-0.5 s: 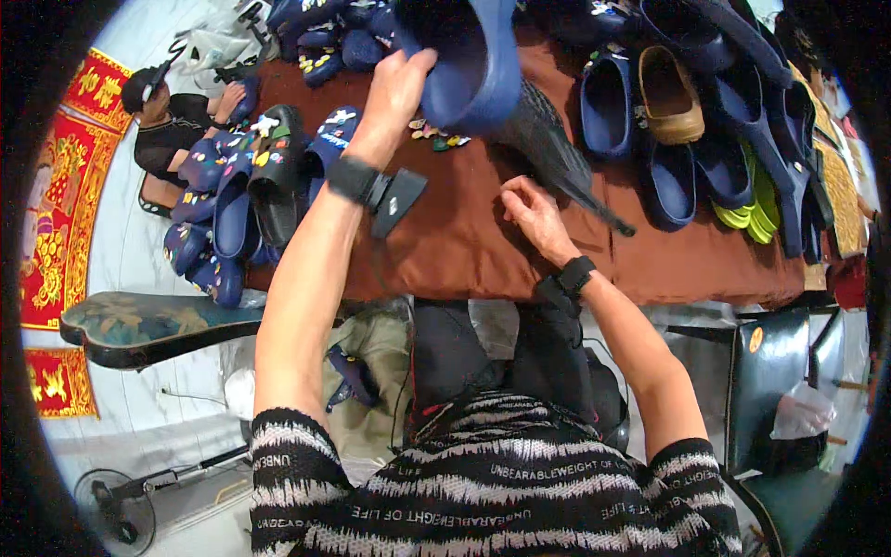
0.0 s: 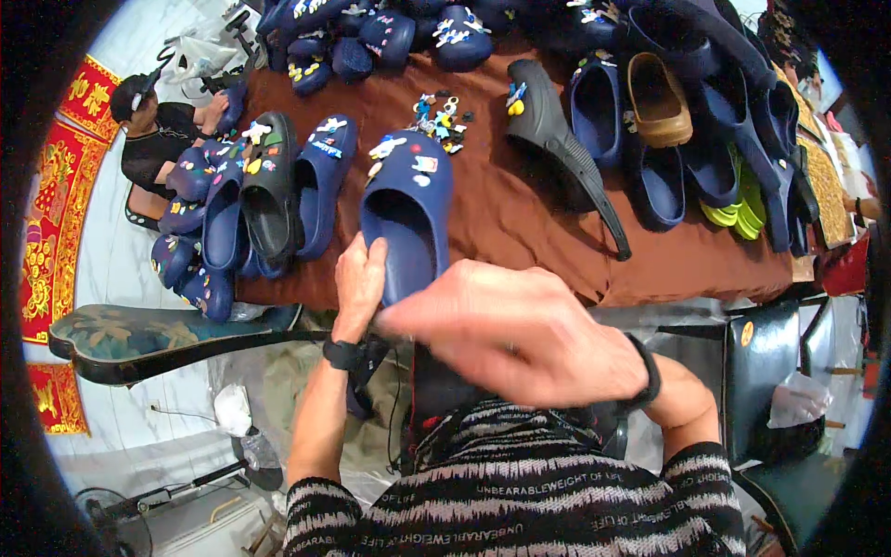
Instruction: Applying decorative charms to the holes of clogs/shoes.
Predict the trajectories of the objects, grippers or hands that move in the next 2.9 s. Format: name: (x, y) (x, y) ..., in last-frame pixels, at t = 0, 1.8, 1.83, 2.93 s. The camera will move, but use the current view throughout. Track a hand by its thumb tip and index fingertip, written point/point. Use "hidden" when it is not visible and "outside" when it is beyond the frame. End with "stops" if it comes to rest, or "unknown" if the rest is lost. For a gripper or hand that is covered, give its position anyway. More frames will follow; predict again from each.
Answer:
navy blue clog with charms: (406, 209) (450, 216) (452, 216) (457, 233)
black clog with charms: (550, 135) (540, 119) (542, 118) (530, 118)
left hand: (379, 238)/(375, 234) (426, 234)/(414, 223) (424, 236)/(412, 223) (433, 222)/(418, 201)
right hand: (446, 346)/(409, 326) (560, 142)/(570, 133) (557, 145)/(569, 132) (431, 155)/(432, 146)

